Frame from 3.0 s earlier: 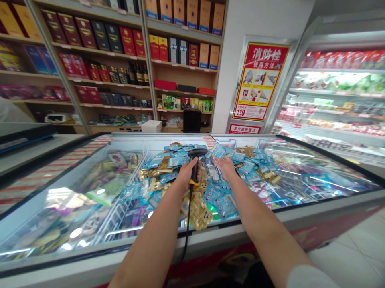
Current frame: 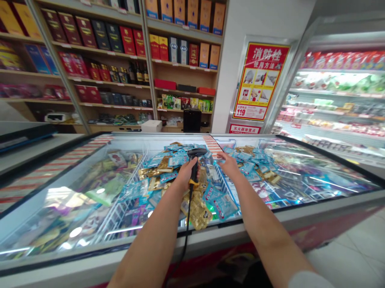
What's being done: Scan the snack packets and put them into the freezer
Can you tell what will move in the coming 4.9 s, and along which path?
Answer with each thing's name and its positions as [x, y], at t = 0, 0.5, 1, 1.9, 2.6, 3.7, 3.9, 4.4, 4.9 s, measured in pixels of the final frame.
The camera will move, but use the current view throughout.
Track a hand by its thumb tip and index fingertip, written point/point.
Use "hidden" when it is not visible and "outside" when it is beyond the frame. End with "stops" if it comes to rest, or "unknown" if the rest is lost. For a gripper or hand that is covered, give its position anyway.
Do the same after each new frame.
black corded barcode scanner: [195, 162] [195, 162] [194, 163] [195, 163] [195, 163] [190, 160] [188, 159] [189, 161] [192, 162]
blue snack packet: [219, 161] [218, 161] [214, 157] [215, 157] [229, 154] stops
bunch of blue snack packets: [221, 202] [221, 202] [221, 202] [221, 202] [221, 202] [209, 172] [208, 171] hidden hidden
bunch of gold snack packets: [199, 212] [199, 212] [199, 212] [199, 212] [199, 212] [199, 212] [196, 208] [203, 193] [211, 176]
left hand: [199, 157]/[199, 165] [199, 156]/[199, 164] [198, 157]/[199, 164] [199, 157]/[199, 165] [199, 157]/[199, 165] [191, 155]/[195, 161] [189, 154]/[193, 161] [191, 157]/[194, 163] [195, 158]/[197, 167]
right hand: [219, 161]/[217, 155] [218, 163]/[222, 155] [214, 163]/[217, 161] [217, 162]/[218, 161] [229, 157]/[232, 157] [204, 183]/[205, 166] [198, 219]/[198, 180] unknown

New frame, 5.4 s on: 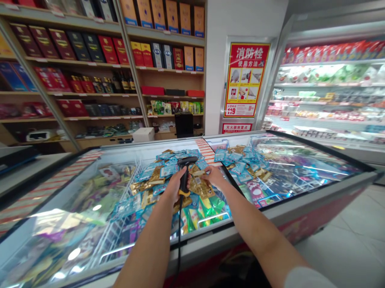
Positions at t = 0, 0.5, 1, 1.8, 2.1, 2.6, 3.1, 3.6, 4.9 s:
gold snack packet: [202, 175] [215, 160] [219, 156] [205, 163] [206, 163] [224, 160] [226, 158] [226, 158] hidden
right hand: [201, 177]/[203, 173] [220, 157]/[220, 155] [213, 162]/[216, 158] [210, 168]/[208, 166] [211, 167]/[209, 166] [222, 160]/[226, 161] [223, 161]/[227, 162] [203, 172]/[206, 164] unknown

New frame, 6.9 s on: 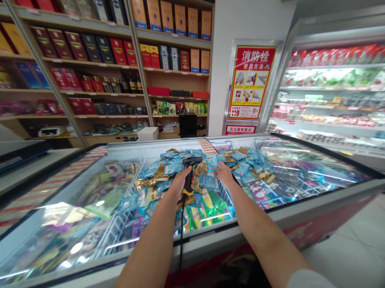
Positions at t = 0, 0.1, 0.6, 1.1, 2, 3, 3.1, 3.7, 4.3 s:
blue snack packet: [212, 162] [212, 162] [215, 162] [237, 157] [236, 155] hidden hidden hidden hidden
blue snack packet: [209, 182] [209, 182] [209, 182] [209, 182] [211, 170] [216, 163] [215, 164] [212, 166] [231, 159]
right hand: [213, 168]/[215, 163] [213, 167]/[214, 163] [216, 164]/[219, 162] [232, 158]/[234, 158] [211, 176]/[212, 166] [216, 163]/[218, 165] [216, 164]/[217, 164] [215, 165]/[216, 167] [232, 158]/[234, 160]

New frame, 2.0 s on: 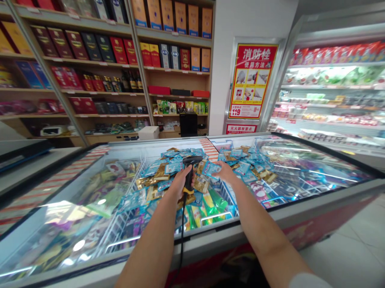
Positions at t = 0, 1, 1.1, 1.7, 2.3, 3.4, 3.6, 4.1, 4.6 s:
blue snack packet: [211, 169] [217, 162] [215, 163] [213, 165] [232, 158] [232, 158] hidden hidden hidden
gold snack packet: hidden hidden hidden hidden [205, 169] [208, 166] [208, 163] [213, 158] [210, 157]
right hand: [212, 175]/[212, 165] [217, 162]/[218, 164] [217, 163]/[218, 163] [215, 164]/[217, 166] [233, 157]/[234, 159] [208, 171]/[212, 162] [209, 171]/[211, 165] [217, 164]/[219, 164] [212, 164]/[217, 164]

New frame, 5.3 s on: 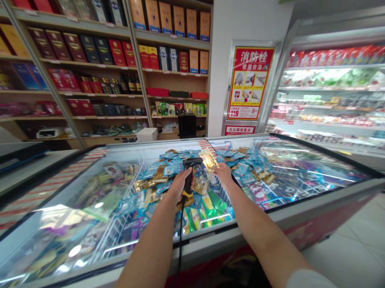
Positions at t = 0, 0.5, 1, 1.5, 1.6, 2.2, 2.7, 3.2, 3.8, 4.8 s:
gold snack packet: [209, 159] [210, 161] [236, 158] [240, 155] stops
gold snack packet: hidden hidden [201, 185] [201, 185] [201, 185] [203, 180] [211, 163] [208, 162] [208, 161] [224, 156]
right hand: [210, 166]/[216, 166] [212, 168]/[216, 166] [233, 158]/[237, 160] unknown

